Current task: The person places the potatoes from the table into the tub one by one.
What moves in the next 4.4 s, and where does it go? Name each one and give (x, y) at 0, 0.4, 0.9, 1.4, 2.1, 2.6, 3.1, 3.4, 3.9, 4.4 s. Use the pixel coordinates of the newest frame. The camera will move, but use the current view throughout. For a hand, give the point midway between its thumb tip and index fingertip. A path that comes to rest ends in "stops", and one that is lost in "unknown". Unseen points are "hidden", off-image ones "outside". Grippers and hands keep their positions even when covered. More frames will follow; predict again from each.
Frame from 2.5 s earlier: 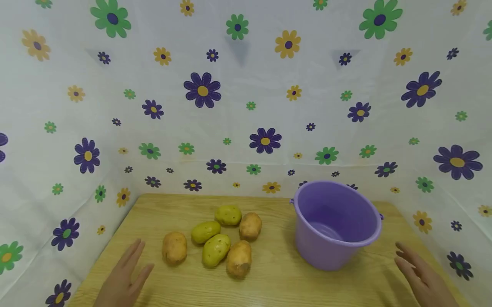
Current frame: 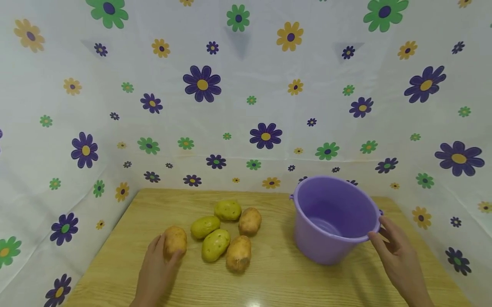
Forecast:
brown potato: (175, 241) (176, 241) (176, 240) (176, 240) (176, 239) (175, 231) (181, 218) (179, 209) (170, 192) (170, 189)
left hand: (176, 238) (177, 238) (177, 237) (177, 236) (178, 235) (178, 229) (182, 217) (180, 208) (171, 191) (172, 188)

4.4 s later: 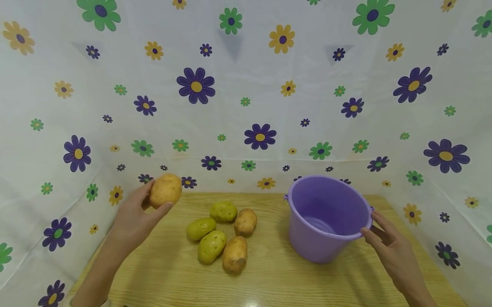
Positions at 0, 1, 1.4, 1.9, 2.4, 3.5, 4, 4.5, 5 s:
brown potato: (165, 191) (228, 189) (259, 194) (296, 200) (326, 206) (323, 233) stops
left hand: (168, 190) (228, 188) (257, 190) (294, 193) (317, 200) (324, 208) (312, 203) (275, 198) (235, 204)

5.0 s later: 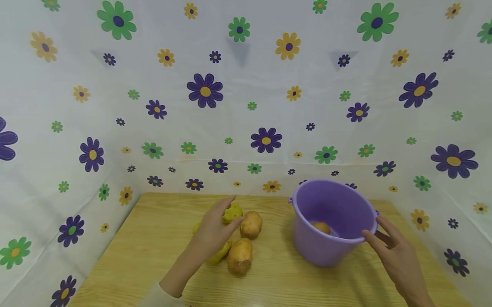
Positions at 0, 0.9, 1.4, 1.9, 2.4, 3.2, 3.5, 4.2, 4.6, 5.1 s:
plump yellow-green potato: (219, 252) (219, 252) (219, 252) (219, 252) (220, 246) (221, 246) (219, 247) (218, 244) (216, 238) (213, 227)
left hand: (241, 205) (209, 219) (208, 235) (211, 246) (215, 245) (216, 244) (216, 246) (214, 244) (212, 238) (208, 227)

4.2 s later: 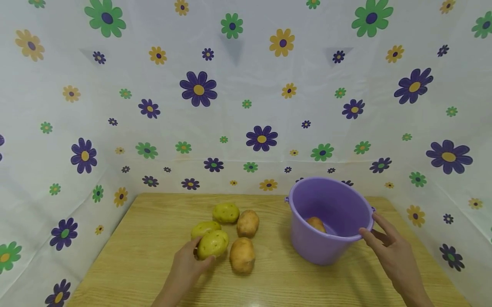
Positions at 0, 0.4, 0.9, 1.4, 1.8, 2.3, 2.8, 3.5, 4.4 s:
plump yellow-green potato: (213, 245) (210, 239) (206, 228) (204, 213) (201, 199) (198, 194) (203, 193) (224, 195) (267, 198)
left hand: (210, 244) (208, 238) (204, 227) (202, 212) (197, 199) (195, 194) (200, 193) (220, 195) (263, 197)

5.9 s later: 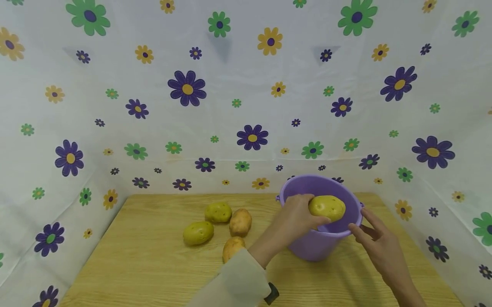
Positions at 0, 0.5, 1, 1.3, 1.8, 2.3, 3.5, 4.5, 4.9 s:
plump yellow-green potato: (327, 208) (321, 212) (314, 226) stops
left hand: (322, 210) (330, 206) (327, 204) (317, 199) (297, 197) (270, 198) (198, 204) (185, 210) (186, 217)

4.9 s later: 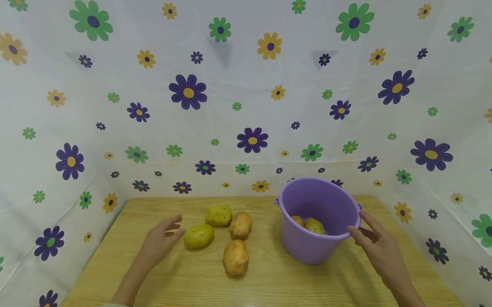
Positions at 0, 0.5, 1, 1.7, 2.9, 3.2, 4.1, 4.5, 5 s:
oblong yellow-green potato: (198, 236) (198, 236) (198, 236) (200, 235) (200, 235) (198, 232) (192, 213) (187, 203) (181, 195)
left hand: (186, 220) (192, 229) (196, 233) (197, 233) (198, 233) (196, 230) (189, 212) (185, 202) (179, 195)

